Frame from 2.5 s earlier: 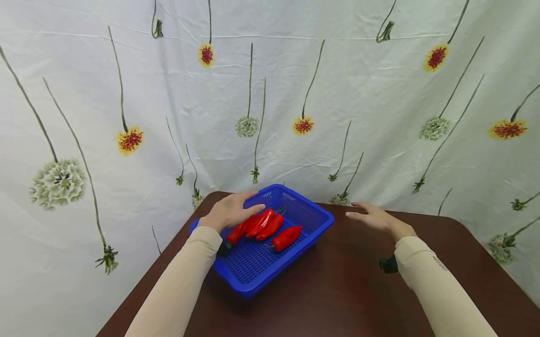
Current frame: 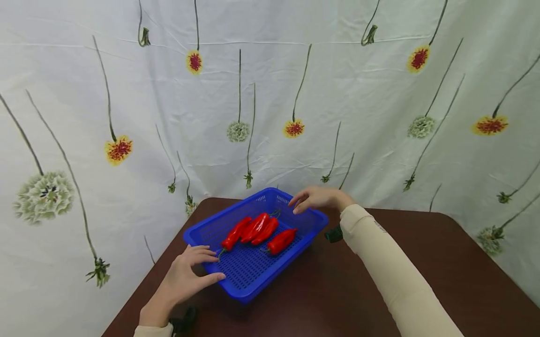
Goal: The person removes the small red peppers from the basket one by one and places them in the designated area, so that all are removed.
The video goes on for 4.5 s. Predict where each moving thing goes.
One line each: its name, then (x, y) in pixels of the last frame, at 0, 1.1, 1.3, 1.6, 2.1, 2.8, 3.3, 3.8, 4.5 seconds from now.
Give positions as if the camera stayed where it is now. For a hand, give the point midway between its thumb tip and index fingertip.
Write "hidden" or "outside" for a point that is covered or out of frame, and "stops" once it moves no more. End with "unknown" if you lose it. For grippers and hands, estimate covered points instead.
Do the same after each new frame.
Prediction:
short red pepper: (281, 242) (281, 242) (281, 242) (281, 242) (281, 242) (281, 250) (281, 254) (282, 257) (279, 254)
right hand: (280, 208) (264, 221) (263, 226) (261, 230) (265, 236) (268, 248) (268, 254) (271, 258) (266, 252)

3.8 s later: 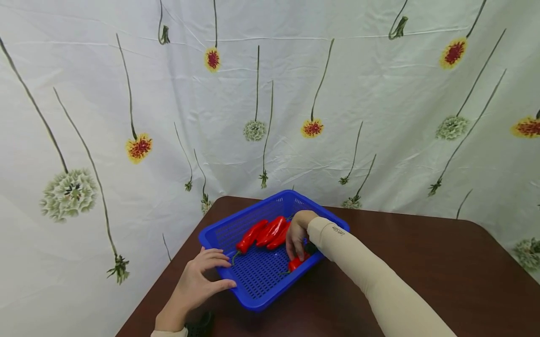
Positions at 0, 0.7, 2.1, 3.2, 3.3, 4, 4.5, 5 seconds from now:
short red pepper: (299, 261) (296, 258) (306, 220) (329, 204) (332, 204) (356, 205) (362, 216) (363, 227)
right hand: (287, 261) (282, 255) (288, 211) (316, 196) (319, 196) (345, 199) (351, 209) (351, 220)

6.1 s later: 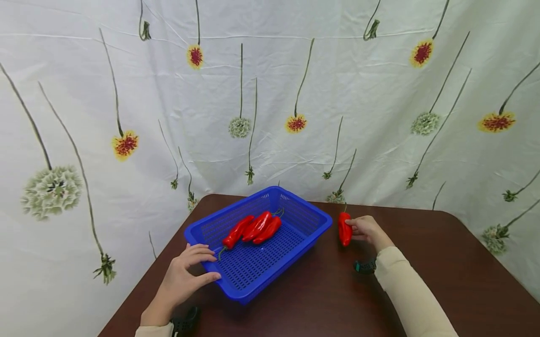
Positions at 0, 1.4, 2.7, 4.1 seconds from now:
right hand: (335, 223) (337, 227) (343, 226) (317, 202)

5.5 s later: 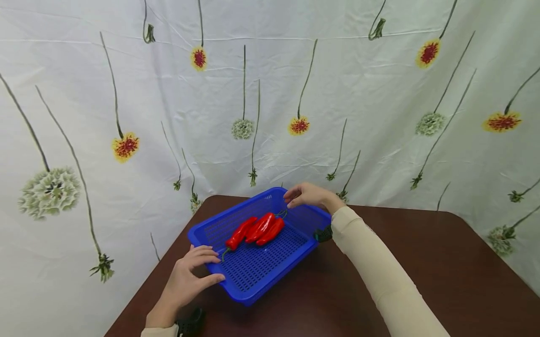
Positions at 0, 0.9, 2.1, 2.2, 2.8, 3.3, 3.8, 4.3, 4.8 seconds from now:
long red pepper: (261, 227) (261, 227) (262, 227) (261, 227) (261, 230) (259, 237) (256, 242) (255, 244) (251, 248)
small red pepper: (271, 232) (271, 232) (271, 232) (271, 232) (272, 235) (277, 237) (275, 238) (279, 240) (283, 242)
right hand: (275, 202) (262, 209) (260, 215) (259, 216) (259, 218) (258, 222) (255, 227) (254, 231) (252, 236)

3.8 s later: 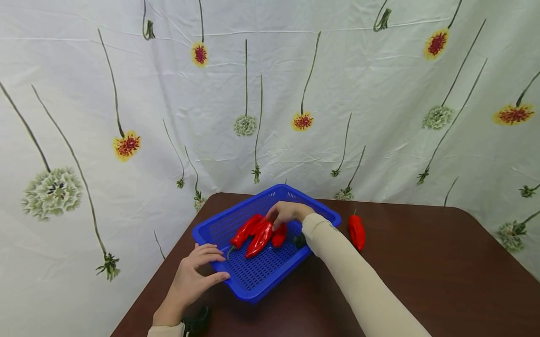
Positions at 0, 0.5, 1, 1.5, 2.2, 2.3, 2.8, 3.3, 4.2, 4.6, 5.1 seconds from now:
long red pepper: (260, 240) (259, 242) (255, 246) (253, 248) (253, 255) (253, 256) (251, 255) (251, 244) (245, 216) (254, 208) (267, 199)
small red pepper: (279, 236) (283, 237) (287, 240) (290, 242) (293, 240) stops
right hand: (259, 225) (258, 229) (256, 234) (257, 241) (255, 244) (254, 244) (251, 240) (253, 231) (254, 214) (261, 211) (272, 208)

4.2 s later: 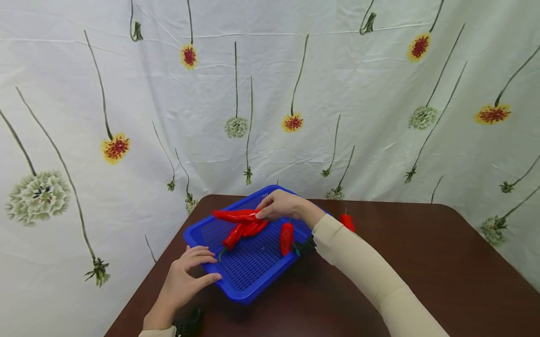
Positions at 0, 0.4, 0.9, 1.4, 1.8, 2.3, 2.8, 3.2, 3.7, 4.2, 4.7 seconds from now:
long red pepper: (237, 216) (246, 208) (259, 199) (278, 191) (297, 187) (320, 188) (337, 190) (348, 193) (359, 202) (364, 211) (363, 216)
right hand: (246, 214) (253, 211) (264, 208) (279, 202) (294, 200) (313, 201) (327, 202) (337, 205) (349, 213) (355, 221) (355, 225)

